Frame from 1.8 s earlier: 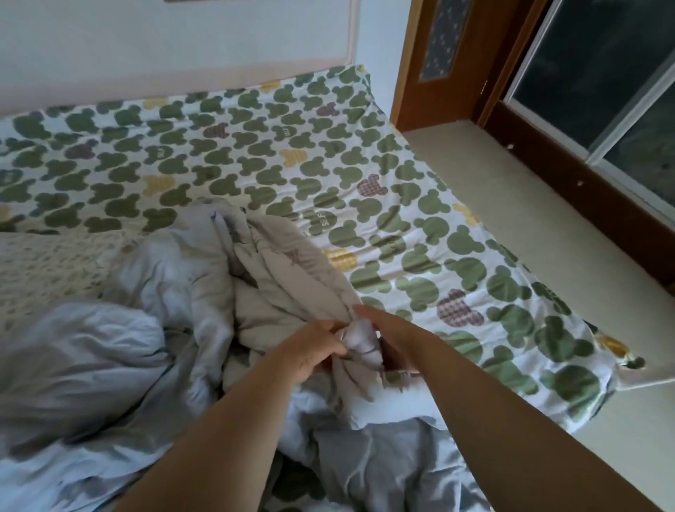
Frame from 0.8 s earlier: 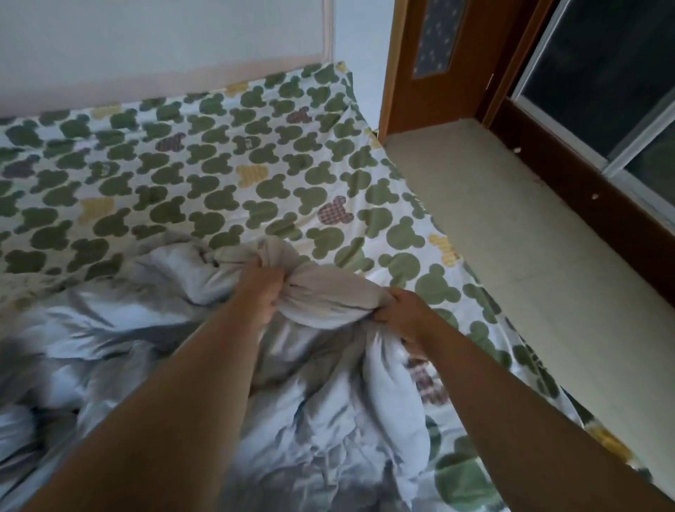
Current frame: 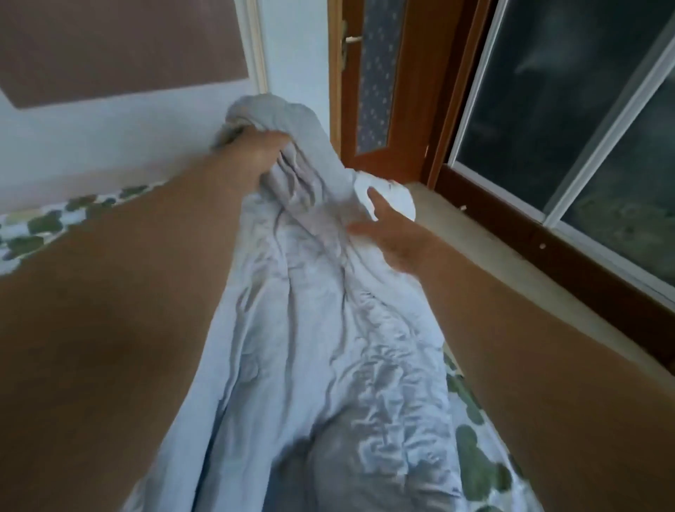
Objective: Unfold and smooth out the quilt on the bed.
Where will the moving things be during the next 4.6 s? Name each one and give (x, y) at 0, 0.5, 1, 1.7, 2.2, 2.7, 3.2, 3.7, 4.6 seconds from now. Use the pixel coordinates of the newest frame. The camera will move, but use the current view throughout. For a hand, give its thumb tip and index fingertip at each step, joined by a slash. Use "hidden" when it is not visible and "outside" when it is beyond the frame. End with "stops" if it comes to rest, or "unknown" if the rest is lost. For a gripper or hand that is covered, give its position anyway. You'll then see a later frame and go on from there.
light grey quilt: (306, 327) (246, 426) (267, 447) outside (333, 507) (333, 507) (333, 507) (333, 507) (356, 466)
left hand: (289, 142)/(264, 145) (346, 490)/(314, 454) outside outside outside outside outside outside outside
right hand: (337, 226)/(359, 191) (424, 465)/(431, 460) outside outside outside outside outside outside (558, 510)/outside

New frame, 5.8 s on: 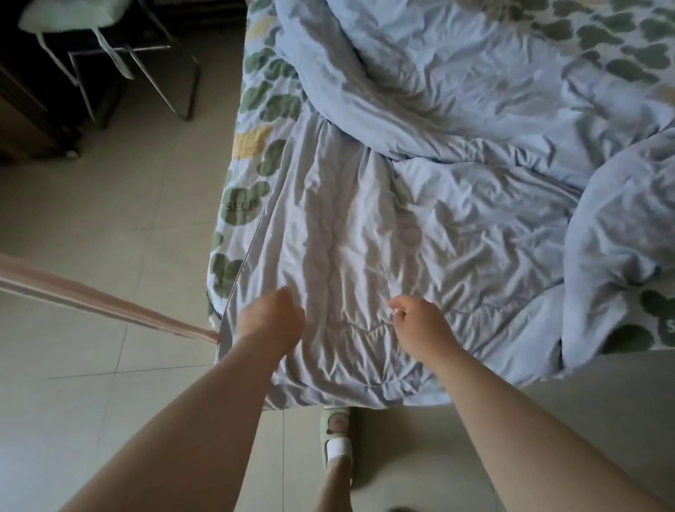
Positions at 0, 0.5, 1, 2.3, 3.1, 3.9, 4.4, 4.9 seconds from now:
light grey quilt: (443, 179) (443, 179) (404, 156) (364, 188) (392, 202) (381, 209) (436, 217) (438, 223)
left hand: (290, 304)/(289, 302) (269, 210)/(262, 210) (285, 185)/(282, 199) (198, 273)/(184, 263) (310, 363)/(312, 372) (489, 349)/(474, 344) (605, 348)/(588, 327) (646, 371)/(619, 353)
right hand: (400, 309)/(387, 301) (326, 180)/(324, 176) (313, 138)/(289, 135) (300, 211)/(288, 180) (420, 305)/(415, 306) (590, 283)/(557, 250) (664, 284)/(652, 280) outside

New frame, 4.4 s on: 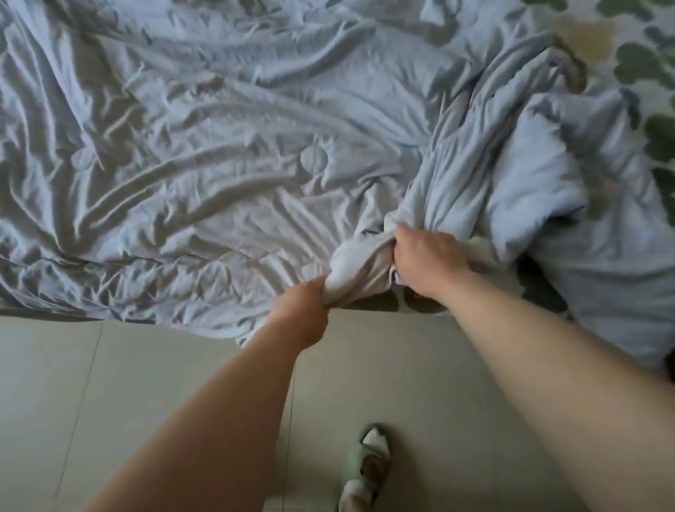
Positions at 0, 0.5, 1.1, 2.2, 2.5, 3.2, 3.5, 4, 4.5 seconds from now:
light grey quilt: (306, 148) (337, 145) (363, 116) (532, 145) (561, 88) (460, 19) (404, 42) (501, 29) outside
left hand: (324, 300)/(327, 278) (362, 331)/(362, 310) (574, 183)/(527, 162) (579, 260)/(566, 260) (606, 148)/(582, 149) (424, 150)/(412, 125) (433, 125)/(415, 132) (597, 14)/(565, 47) (655, 39)/(614, 41)
right hand: (400, 238)/(401, 234) (446, 297)/(435, 299) (594, 222)/(666, 186) outside/(674, 269) (665, 212)/(643, 219) (526, 136)/(517, 140) (473, 147)/(470, 168) (619, 59)/(610, 51) outside

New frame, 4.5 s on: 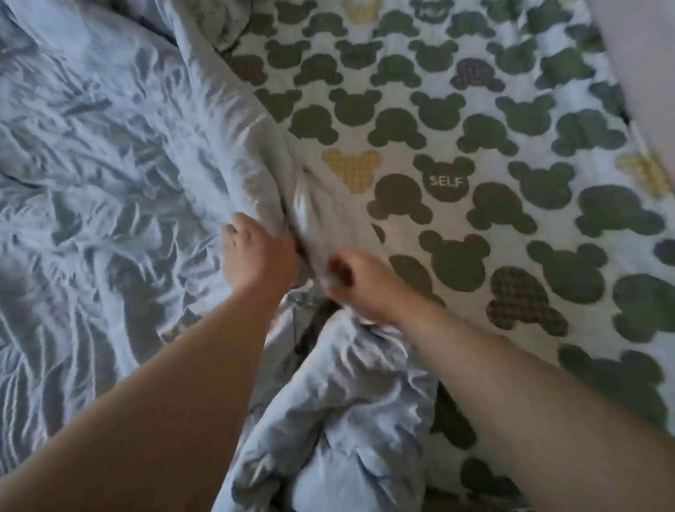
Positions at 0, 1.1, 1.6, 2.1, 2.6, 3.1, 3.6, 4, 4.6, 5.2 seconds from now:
light grey quilt: (169, 243) (272, 200) (432, 189) (354, 261) (309, 301) (389, 374) (430, 398) (480, 439) (480, 439) (440, 386)
left hand: (279, 229)/(250, 228) (402, 174)/(387, 177) (573, 193)/(545, 192) (521, 336)/(469, 321) (448, 380)/(463, 369) (601, 506)/(524, 428) (582, 495)/(536, 437) (624, 490)/(567, 469) outside (593, 471)/(567, 443)
right hand: (327, 280)/(326, 277) (374, 255)/(365, 256) (588, 265)/(590, 269) (508, 290)/(483, 307) (476, 336)/(443, 340) (627, 376)/(612, 378) outside/(634, 456) outside outside (674, 464)/(671, 445)

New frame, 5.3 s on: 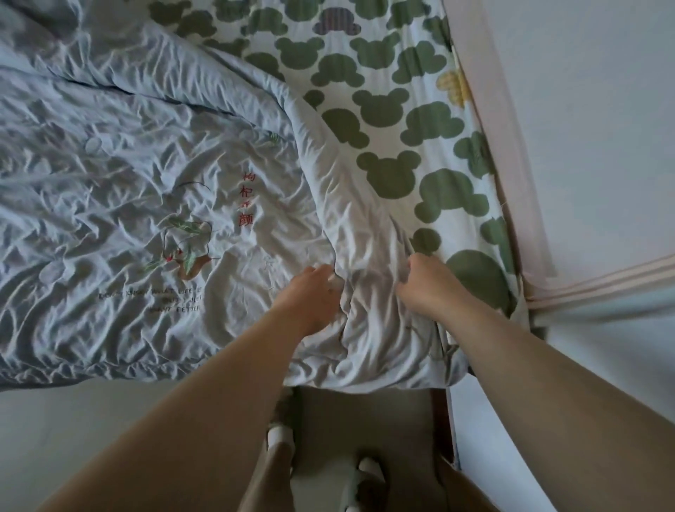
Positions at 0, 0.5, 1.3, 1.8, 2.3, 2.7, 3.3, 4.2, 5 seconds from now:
light grey quilt: (185, 216) (178, 149) (212, 153) (231, 135) (349, 66) (330, 109) (289, 132) (298, 173) (229, 116)
left hand: (335, 285)/(332, 271) (250, 148)/(253, 133) (221, 101)/(231, 94) (235, 81)/(226, 63) (403, 14)/(404, 13) (386, 92)/(386, 61) (368, 193)/(363, 193) (395, 261)/(386, 235) (277, 149)/(269, 130)
right hand: (396, 279)/(406, 271) (326, 150)/(339, 145) (289, 132)/(281, 135) (326, 95)/(322, 95) (451, 95)/(448, 90) (440, 114)/(443, 113) (404, 214)/(418, 208) (501, 280)/(492, 256) (371, 168)/(372, 166)

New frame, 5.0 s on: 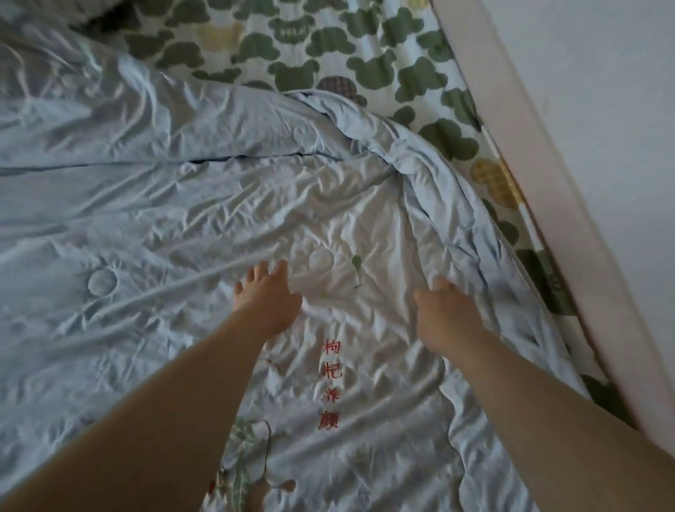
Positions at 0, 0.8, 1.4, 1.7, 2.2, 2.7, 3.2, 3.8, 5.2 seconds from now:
light grey quilt: (232, 253) (256, 193) (302, 161) (322, 167) (328, 185) (316, 208) (324, 279) (322, 349) (270, 389)
left hand: (298, 288)/(282, 258) (243, 133)/(239, 75) (258, 68)/(256, 55) (332, 84)/(316, 63) (371, 141)/(357, 105) (350, 237)/(341, 208) (588, 438)/(516, 391) outside/(512, 486) outside/(355, 473)
right hand: (423, 310)/(419, 299) (328, 127)/(342, 84) (364, 73)/(371, 66) (397, 109)/(416, 83) (398, 111)/(413, 67) (486, 225)/(487, 204) (514, 332)/(504, 297) (563, 410)/(552, 369) (572, 483)/(575, 447)

